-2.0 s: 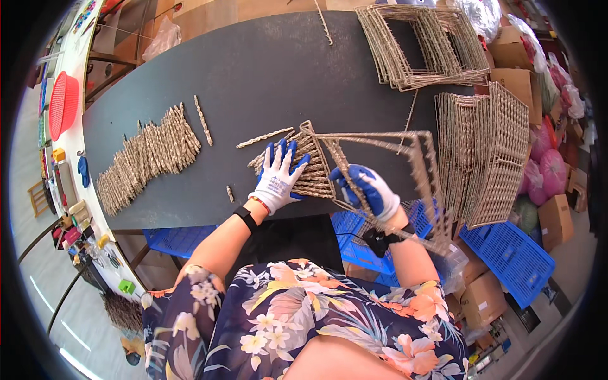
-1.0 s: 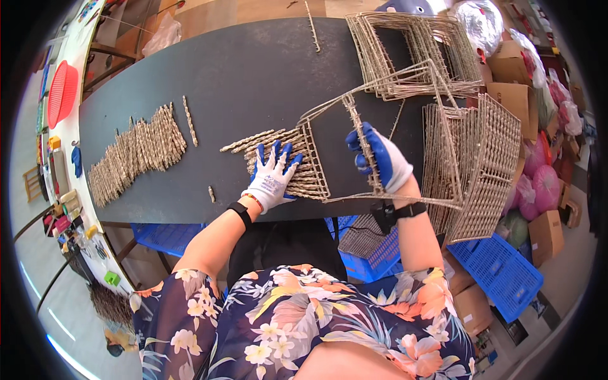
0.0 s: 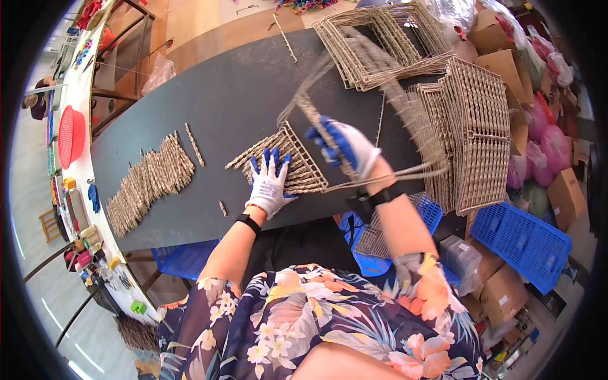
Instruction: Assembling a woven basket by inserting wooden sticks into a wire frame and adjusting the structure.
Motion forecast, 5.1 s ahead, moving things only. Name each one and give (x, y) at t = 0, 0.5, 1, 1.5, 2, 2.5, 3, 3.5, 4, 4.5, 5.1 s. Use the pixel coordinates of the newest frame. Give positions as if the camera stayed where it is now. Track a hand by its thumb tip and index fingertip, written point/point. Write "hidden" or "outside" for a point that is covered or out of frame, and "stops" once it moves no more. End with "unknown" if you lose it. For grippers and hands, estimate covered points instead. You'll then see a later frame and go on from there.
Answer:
bunch of rectangular wire frames: (350, 128) (346, 122) (247, 196) (252, 200) (251, 202) (252, 204) (257, 203) (260, 208) (267, 211) stops
left hand: (295, 198)/(288, 157) (293, 202)/(288, 160) (289, 205)/(282, 174) (297, 201)/(290, 157) (300, 200)/(292, 155) (300, 204)/(293, 160) (304, 201)/(296, 161) (308, 200)/(298, 160) (310, 198)/(301, 161) stops
right hand: (322, 122)/(307, 135) (325, 120)/(307, 134) (256, 177)/(260, 170) (305, 161)/(312, 154) (303, 160)/(309, 154) (302, 158)/(306, 158) (301, 154)/(309, 153) (309, 145)/(312, 150) (304, 148)/(315, 145) (296, 133)/(310, 132) (292, 140)/(302, 131)

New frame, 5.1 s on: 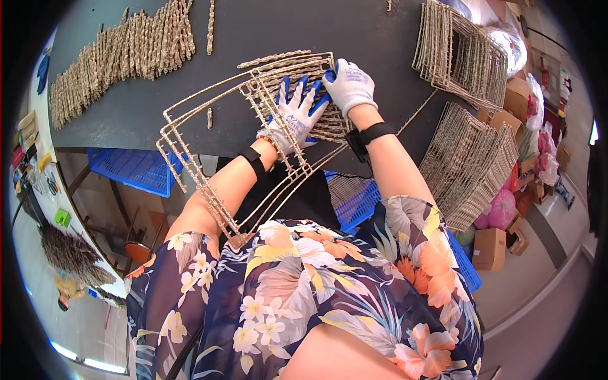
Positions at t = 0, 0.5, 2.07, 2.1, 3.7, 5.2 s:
right hand: (326, 74)/(339, 70) (335, 73)/(341, 84) (339, 103)/(347, 99) (339, 102)/(348, 99) (339, 108)/(346, 103) (340, 114)/(348, 111)

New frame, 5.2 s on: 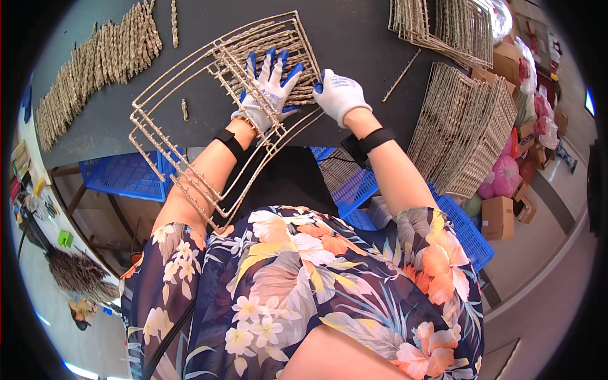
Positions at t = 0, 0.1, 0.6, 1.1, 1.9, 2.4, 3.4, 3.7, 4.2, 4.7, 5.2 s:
bunch of rectangular wire frames: (233, 112) (232, 113) (234, 112) (236, 111) (236, 111) (236, 108) (232, 106) (235, 102) (232, 103) (233, 95) (240, 83)
right hand: (320, 87)/(328, 83) (315, 87)/(326, 82) (314, 87)/(328, 81) (317, 93)/(327, 83) (319, 93)/(329, 83) (321, 95)/(329, 81) (309, 90)/(321, 79) (326, 91)/(321, 77) (328, 101)/(323, 84) (319, 103)/(330, 83) (312, 100)/(319, 78)

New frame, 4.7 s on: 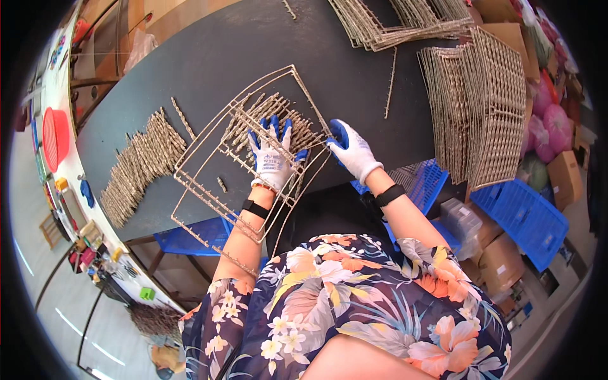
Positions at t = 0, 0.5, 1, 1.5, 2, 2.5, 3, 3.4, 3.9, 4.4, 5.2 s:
bunch of rectangular wire frames: (257, 163) (256, 153) (248, 147) (250, 141) (297, 61) (294, 63) (294, 70) (258, 72) (263, 36) outside (296, 61)
small bundle of twisted sticks: (274, 131) (268, 132) (266, 133) (270, 131) (271, 128) (258, 129) (241, 128) (243, 136) (252, 138) (254, 141) (247, 141)
left hand: (304, 153)/(287, 120) (293, 163)/(278, 122) (293, 143)/(268, 107) (289, 135)/(249, 104) (283, 137)/(252, 95) (291, 140)/(254, 100) (265, 142)/(244, 108) (260, 161)/(251, 121) (263, 161)/(249, 126) (266, 161)/(248, 126) (181, 90)/(221, 70)
right hand: (330, 144)/(334, 122) (324, 144)/(322, 122) (319, 139)/(318, 117) (326, 126)/(320, 112) (327, 116)/(319, 109) (328, 118)/(319, 110) (327, 117)/(320, 110) (325, 91)/(319, 87) (352, 17)/(353, 16) outside (418, 55)/(413, 58)

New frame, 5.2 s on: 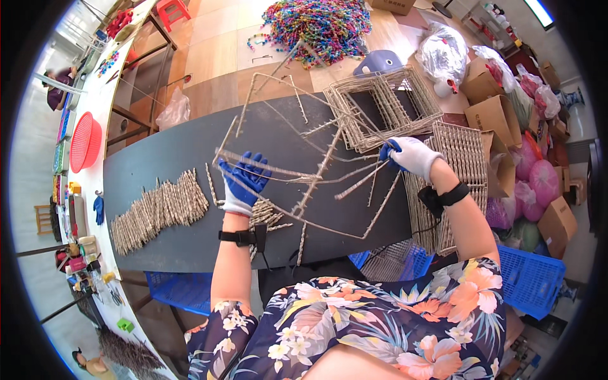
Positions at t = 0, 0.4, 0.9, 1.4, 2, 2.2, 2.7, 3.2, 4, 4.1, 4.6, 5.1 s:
bunch of rectangular wire frames: (304, 157) (312, 162) (318, 171) (303, 176) (289, 183) (294, 180) (296, 172) (298, 165) (304, 156) (303, 163) (302, 170) (299, 193)
left hand: (218, 159)/(249, 152) (230, 164)/(256, 170) (243, 161)/(256, 168) (250, 172)/(266, 177) (237, 182)/(266, 173) (237, 180)/(267, 172) (242, 176)/(271, 169) (255, 165)/(280, 159) (262, 149)/(304, 146) (261, 148)/(304, 145) (260, 169)/(294, 171) (267, 179)/(300, 183)
right hand: (390, 152)/(387, 154) (391, 164)/(389, 166) (388, 177)/(390, 173) (356, 217)/(358, 205) (372, 190)/(369, 184) (352, 205)/(352, 196) (344, 182)/(356, 169) (324, 210)/(323, 194) (328, 222)/(332, 204) (324, 231)/(327, 214) (314, 182)/(321, 172) (295, 137)/(300, 134)

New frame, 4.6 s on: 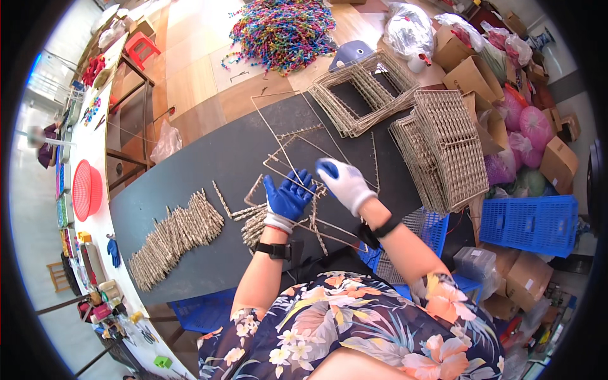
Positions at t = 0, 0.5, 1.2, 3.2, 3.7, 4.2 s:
bunch of rectangular wire frames: (304, 166) (306, 189) (327, 192) (312, 166) (307, 144) (299, 114)
left hand: (265, 175)/(297, 170) (274, 182)/(305, 180) (275, 180)/(305, 179) (253, 170)/(259, 164) (270, 153)/(271, 144) (293, 139)/(297, 133)
right hand: (318, 173)/(322, 163) (291, 138)/(294, 135) (326, 203)/(331, 189) (333, 151)/(336, 154) (328, 141)/(332, 138) (297, 172)/(299, 156)

